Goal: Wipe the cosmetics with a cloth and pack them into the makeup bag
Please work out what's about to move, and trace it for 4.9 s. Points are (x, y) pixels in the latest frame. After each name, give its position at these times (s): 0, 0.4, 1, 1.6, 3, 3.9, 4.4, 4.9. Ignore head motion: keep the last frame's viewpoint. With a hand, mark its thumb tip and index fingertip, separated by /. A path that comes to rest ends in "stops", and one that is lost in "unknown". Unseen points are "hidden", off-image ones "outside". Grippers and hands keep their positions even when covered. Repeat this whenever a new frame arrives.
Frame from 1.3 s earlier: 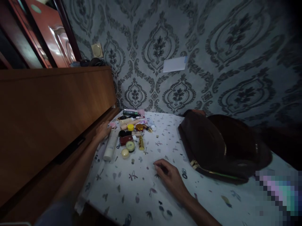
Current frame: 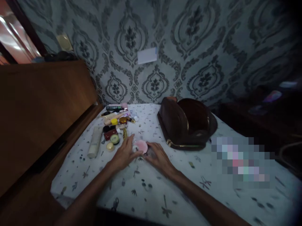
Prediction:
white cloth: (134, 148) (141, 152) (144, 147) (135, 148) (135, 150) (152, 156) (140, 146) (141, 149)
round jar with pink lid: (142, 148) (146, 148) (153, 153) (148, 151) (147, 151) (156, 152) (151, 153) (152, 150)
left hand: (141, 153)/(136, 138) (140, 153)/(143, 144) (146, 146)/(144, 142) (137, 145)/(138, 141) (135, 152)/(137, 147) (145, 156)/(157, 148) (140, 149)/(143, 142) (139, 153)/(143, 144)
right hand: (144, 157)/(144, 146) (145, 157)/(143, 146) (143, 161)/(147, 144) (141, 162)/(145, 145) (144, 161)/(146, 143) (147, 160)/(151, 136) (145, 161)/(149, 138) (146, 159)/(147, 141)

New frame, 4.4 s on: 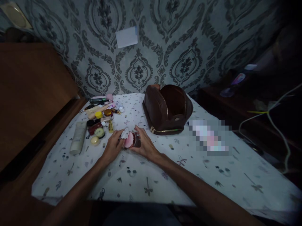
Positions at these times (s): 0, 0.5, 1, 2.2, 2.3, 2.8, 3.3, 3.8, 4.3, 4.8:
white cloth: (124, 135) (125, 138) (122, 137) (124, 134) (122, 134) (121, 135) (132, 139) (125, 136) stops
left hand: (123, 138)/(127, 130) (122, 142)/(126, 133) (119, 141)/(125, 131) (125, 132)/(128, 130) (123, 131)/(126, 131) (121, 133)/(124, 133) (130, 138)/(133, 132) (123, 135)/(128, 130) (119, 138)/(127, 133) (128, 136)/(130, 133)
right hand: (129, 148)/(132, 126) (129, 146)/(130, 130) (131, 142)/(131, 130) (131, 142)/(131, 136) (131, 142)/(130, 136) (131, 142)/(130, 134) stops

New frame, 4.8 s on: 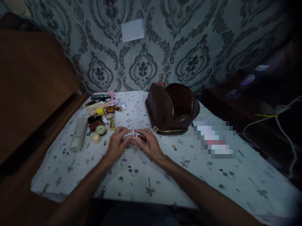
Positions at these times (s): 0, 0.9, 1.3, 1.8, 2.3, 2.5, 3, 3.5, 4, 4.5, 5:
white cloth: (129, 135) (130, 135) (128, 134) (130, 134) (132, 138) (129, 134) (132, 138) (130, 138) (135, 137) (139, 142) (129, 140)
round jar with pink lid: (138, 137) (140, 137) (138, 137) (139, 136) (143, 136) (138, 139) (143, 137) (142, 136) (140, 131) (137, 134) (137, 136)
left hand: (131, 135)/(133, 132) (131, 137)/(134, 133) (129, 136)/(132, 130) (130, 138)/(134, 132) (132, 140)/(135, 135) (129, 137)/(132, 132) (131, 141)/(136, 136) (132, 140)/(135, 134) (132, 143)/(139, 137) (134, 146)/(143, 139) (129, 136)/(132, 129)
right hand: (134, 139)/(134, 132) (134, 138)/(135, 132) (135, 137)/(137, 133) (134, 140)/(135, 130) (136, 139)/(138, 134) (135, 139)/(138, 133) (140, 138)/(136, 130) (141, 135)/(141, 128) (144, 127)/(142, 128) (142, 130)/(137, 132) (143, 133)/(136, 129)

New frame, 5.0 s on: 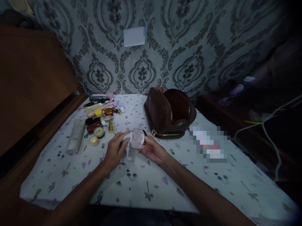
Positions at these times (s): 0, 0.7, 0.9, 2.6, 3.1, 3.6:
white cloth: (128, 143) (127, 148) (124, 146) hidden hidden (132, 151)
round jar with pink lid: (137, 139) (137, 137) (136, 141) (139, 142) (141, 135) (145, 132)
left hand: (129, 139)/(132, 132) (129, 140)/(129, 137) (126, 138)/(126, 135) unknown
right hand: (143, 137)/(136, 132) (135, 146)/(137, 126) (134, 152)/(135, 130) (146, 148)/(136, 137) (147, 142)/(140, 130) (146, 139)/(147, 129)

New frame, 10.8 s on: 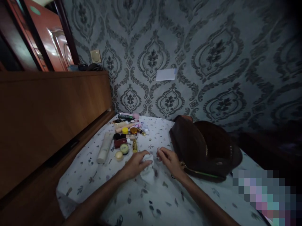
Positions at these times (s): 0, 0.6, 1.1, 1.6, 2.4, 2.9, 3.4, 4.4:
white cloth: (148, 168) hidden hidden hidden (147, 157) (166, 172) (157, 161) (155, 162)
square gold and black compact: (117, 121) (117, 121) (125, 126) (138, 134) (161, 175) (164, 181) (159, 173) (159, 173)
left hand: (152, 160)/(152, 158) (121, 120)/(120, 117) unknown
right hand: (157, 149)/(158, 158) (150, 153)/(151, 161) (151, 158)/(149, 160) (155, 154)/(155, 149) (161, 193)/(165, 161) (162, 188)/(167, 169) stops

